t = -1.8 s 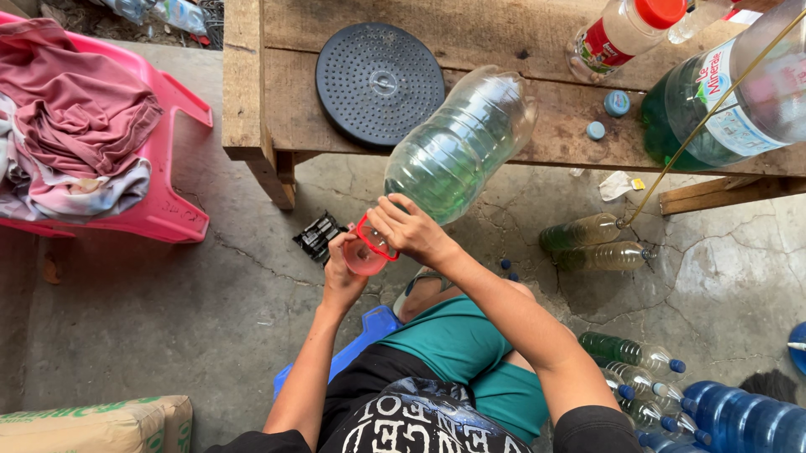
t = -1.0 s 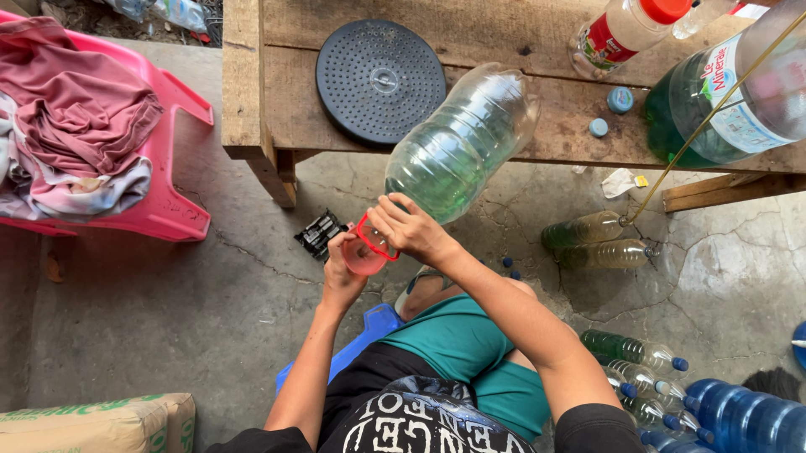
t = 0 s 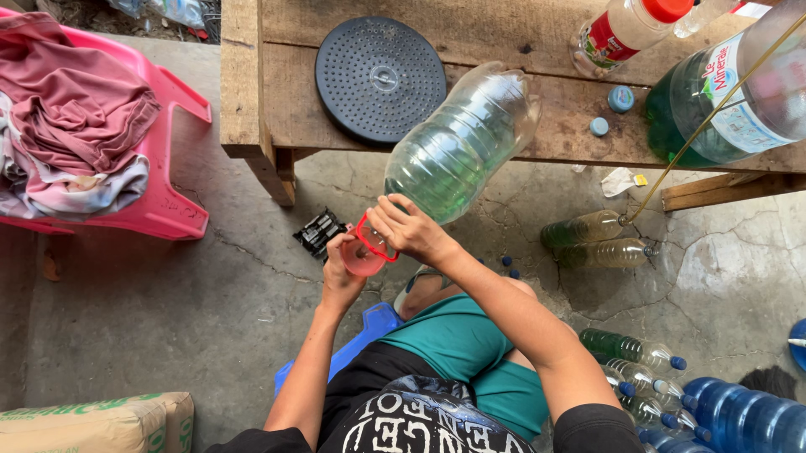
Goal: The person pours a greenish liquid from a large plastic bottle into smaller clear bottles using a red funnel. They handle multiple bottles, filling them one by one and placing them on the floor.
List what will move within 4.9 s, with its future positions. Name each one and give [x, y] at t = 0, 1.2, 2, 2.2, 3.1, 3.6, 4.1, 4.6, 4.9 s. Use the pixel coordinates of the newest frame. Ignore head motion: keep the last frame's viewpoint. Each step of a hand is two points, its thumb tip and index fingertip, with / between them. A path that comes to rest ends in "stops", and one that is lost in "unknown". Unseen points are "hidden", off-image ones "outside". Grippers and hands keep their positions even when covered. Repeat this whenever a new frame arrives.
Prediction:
large clear plastic jug with red handle: [458, 147] [457, 148] [457, 150] [462, 149] [591, 124] [613, 140] [560, 140] [507, 155] [484, 157]
red funnel: [363, 253] [362, 253] [362, 255] [363, 253] [505, 150] [655, 18] [445, 214] [391, 253] [383, 257]
smaller clear bottle with blue neck ring: hidden hidden hidden hidden [473, 230] [556, 163] [445, 267] hidden hidden
left hand: [370, 258]/[350, 238] [371, 262]/[348, 239] [371, 263]/[347, 240] [373, 259]/[350, 236] [517, 169]/[501, 102] [613, 77]/[677, 1] [462, 233]/[440, 179] [396, 266]/[378, 231] [391, 266]/[369, 237]
right hand: [384, 223]/[371, 208] [382, 223]/[371, 210] [382, 223]/[371, 211] [386, 223]/[374, 209] [603, 82]/[667, 48] [649, 86]/[709, 64] [530, 142]/[575, 104] [434, 213]/[429, 183] [409, 222]/[401, 205]

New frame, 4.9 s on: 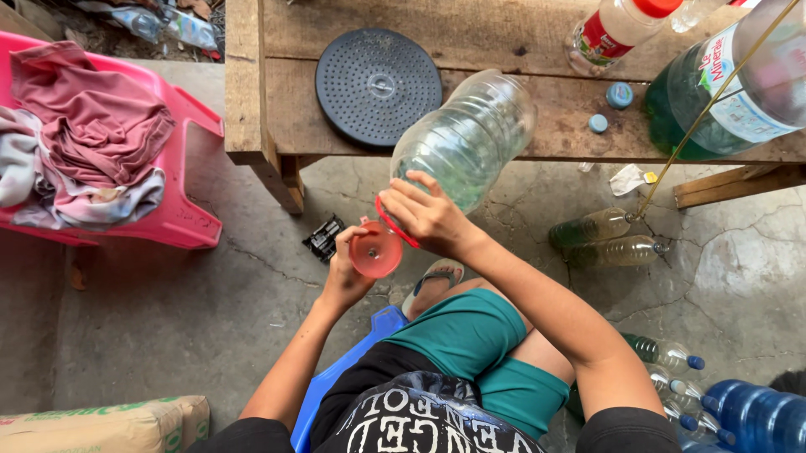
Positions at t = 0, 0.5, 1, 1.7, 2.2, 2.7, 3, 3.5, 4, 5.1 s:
large clear plastic jug with red handle: [461, 145] [447, 151] [445, 153] stops
red funnel: [375, 250] [366, 259] [364, 263] stops
left hand: [384, 259]/[360, 231] [375, 267]/[352, 239] [374, 270]/[350, 241] [369, 271]/[348, 241] stops
right hand: [394, 213]/[385, 196] [382, 229]/[369, 214] [377, 233]/[366, 219] [374, 232]/[365, 220] [374, 233]/[364, 219] [372, 234]/[363, 221] [373, 234]/[363, 221] [372, 237]/[362, 223] stops

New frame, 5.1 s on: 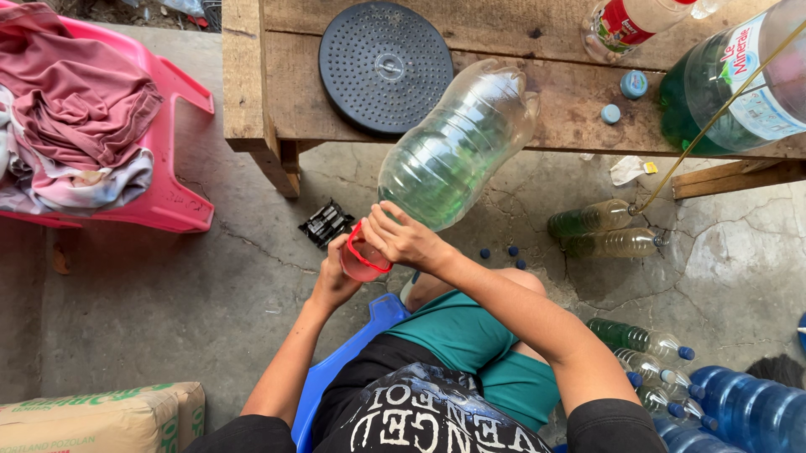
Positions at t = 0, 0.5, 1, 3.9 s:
large clear plastic jug with red handle: [455, 148] [456, 148] [456, 148] [635, 138]
right hand: [376, 232]/[367, 219] [377, 233]/[368, 219] [377, 234]/[368, 220] [716, 226]/outside

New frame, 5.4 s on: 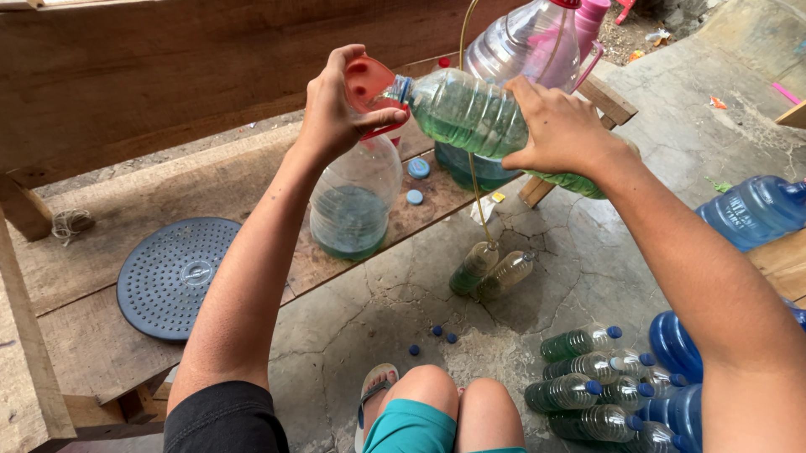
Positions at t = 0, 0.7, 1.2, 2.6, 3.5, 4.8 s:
smaller clear bottle with blue neck ring: [485, 123] [483, 123] [476, 134] [484, 130] [481, 133] [517, 103]
left hand: [404, 116]/[358, 45] [404, 118]/[357, 50] [396, 102]/[345, 53] [387, 119]/[342, 51] [388, 124]/[347, 55] [624, 446]/[691, 356]
right hand: [504, 165]/[512, 90] [502, 167]/[510, 91] [461, 174]/[486, 105] [486, 174]/[501, 93] [498, 175]/[501, 98] [497, 149]/[507, 78]

